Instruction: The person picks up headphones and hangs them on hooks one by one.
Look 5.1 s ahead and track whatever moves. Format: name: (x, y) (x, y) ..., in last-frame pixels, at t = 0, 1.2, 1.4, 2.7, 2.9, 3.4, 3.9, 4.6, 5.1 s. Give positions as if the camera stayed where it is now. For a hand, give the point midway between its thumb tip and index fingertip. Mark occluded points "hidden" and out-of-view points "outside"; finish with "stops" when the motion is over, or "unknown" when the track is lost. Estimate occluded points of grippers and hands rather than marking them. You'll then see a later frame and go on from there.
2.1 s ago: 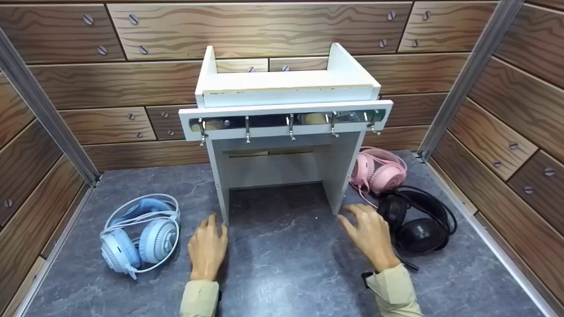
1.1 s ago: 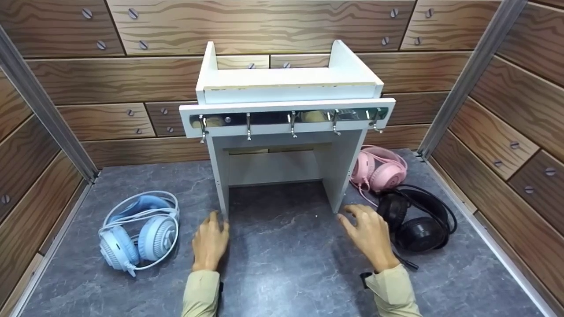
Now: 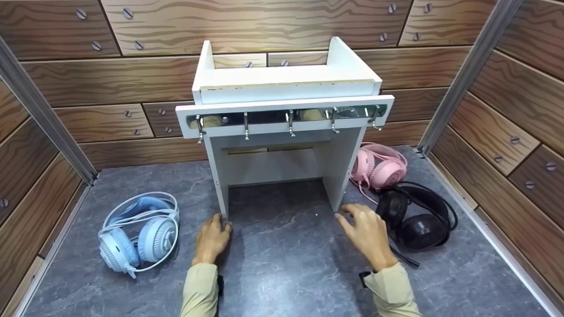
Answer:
right hand: (345, 215) (350, 212) (351, 211) (362, 211) (363, 211) (360, 214) (364, 217) (371, 215) (372, 217)

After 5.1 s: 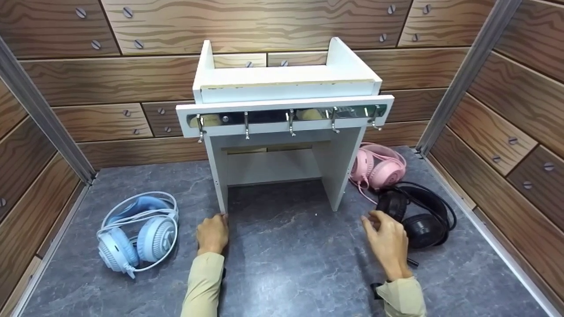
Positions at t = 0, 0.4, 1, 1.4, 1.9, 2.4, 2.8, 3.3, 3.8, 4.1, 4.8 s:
right hand: (372, 217) (373, 217) (376, 220) (380, 218) (384, 218) (383, 221) (387, 222) (391, 223) (396, 224) (398, 224) (403, 223)

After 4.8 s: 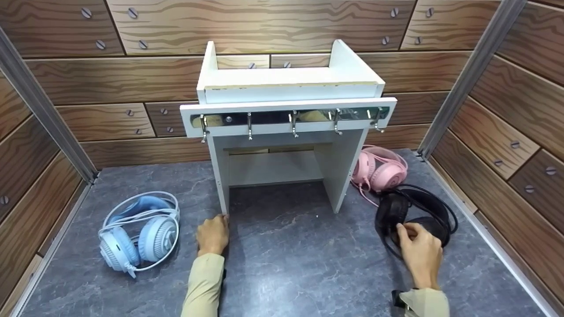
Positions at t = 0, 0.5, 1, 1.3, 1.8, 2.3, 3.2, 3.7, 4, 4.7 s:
right hand: (404, 226) (411, 226) (415, 226) (418, 225) (421, 225) (426, 223) (436, 230) (442, 231) stops

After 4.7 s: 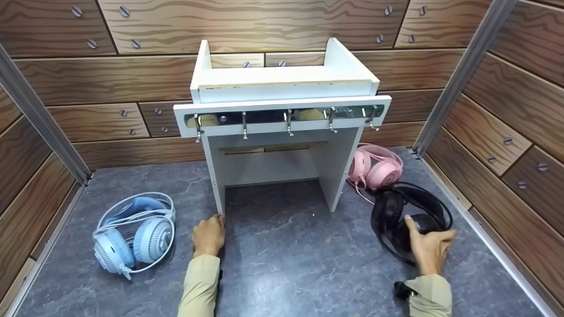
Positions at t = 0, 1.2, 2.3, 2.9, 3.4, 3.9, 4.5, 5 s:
black headphones: (411, 217) (411, 216) (411, 216) (413, 215) (415, 214) (419, 212) (420, 208) (420, 208)

